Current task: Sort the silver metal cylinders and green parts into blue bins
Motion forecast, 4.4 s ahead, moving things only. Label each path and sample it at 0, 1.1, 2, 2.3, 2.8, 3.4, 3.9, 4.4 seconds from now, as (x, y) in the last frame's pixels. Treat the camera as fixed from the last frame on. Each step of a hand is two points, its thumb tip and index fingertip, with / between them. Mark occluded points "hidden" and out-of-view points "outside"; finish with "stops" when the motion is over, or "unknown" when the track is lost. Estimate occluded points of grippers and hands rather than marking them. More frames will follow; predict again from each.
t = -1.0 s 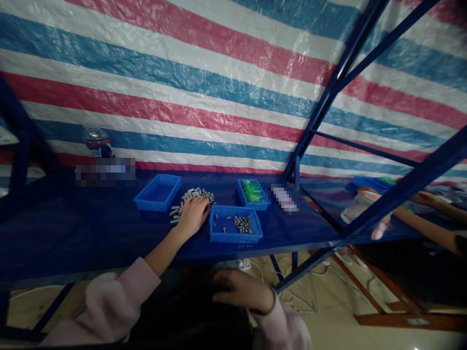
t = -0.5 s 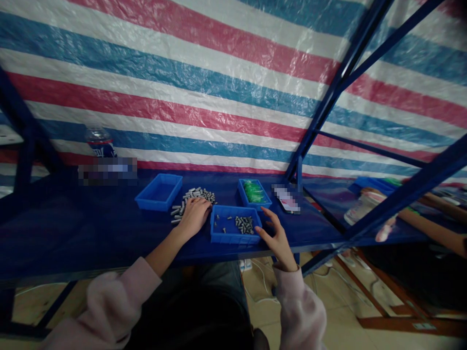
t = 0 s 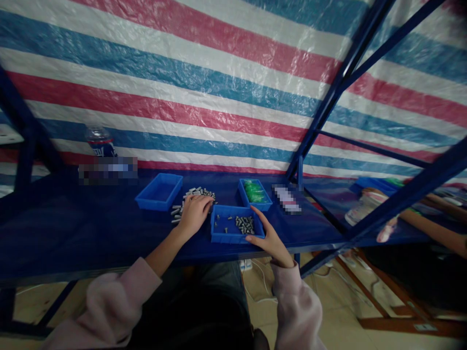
blue bin with silver metal cylinders: (237, 225) (238, 224) (249, 218) (245, 221) (239, 225) stops
left hand: (210, 202)/(214, 202) (209, 207)/(212, 207) (212, 212)/(216, 211) (212, 205)/(215, 199) (215, 204)/(219, 196) (217, 207)/(220, 201) (206, 206)/(210, 200) (205, 207)/(209, 206)
right hand: (246, 236)/(252, 206) (247, 237)/(253, 205) (258, 236)/(265, 207) (254, 238)/(262, 207) (248, 241)/(256, 207) (248, 241)/(257, 207) unknown

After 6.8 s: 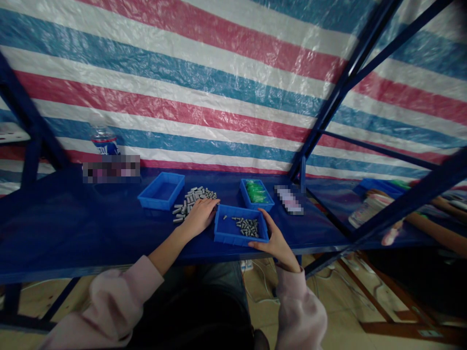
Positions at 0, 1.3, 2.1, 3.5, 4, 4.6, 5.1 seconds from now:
left hand: (214, 210)/(221, 202) (212, 201)/(213, 188) (204, 217)/(202, 213) (206, 220)/(209, 217) (212, 214)/(216, 202) (208, 206)/(215, 199) (217, 228)/(223, 218)

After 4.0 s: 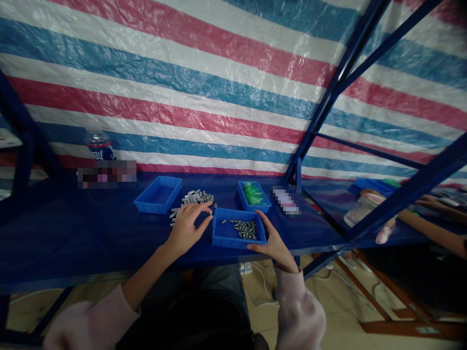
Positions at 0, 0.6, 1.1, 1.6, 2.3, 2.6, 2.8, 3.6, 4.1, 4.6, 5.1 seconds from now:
left hand: (209, 217)/(213, 205) (206, 209)/(212, 202) (214, 231)/(221, 220) (203, 218)/(212, 206) (213, 215)/(222, 211) (214, 212)/(220, 213) (214, 202)/(219, 198) (211, 208)/(217, 202) (207, 208)/(216, 203) (209, 208)/(214, 204) (210, 207)/(215, 209)

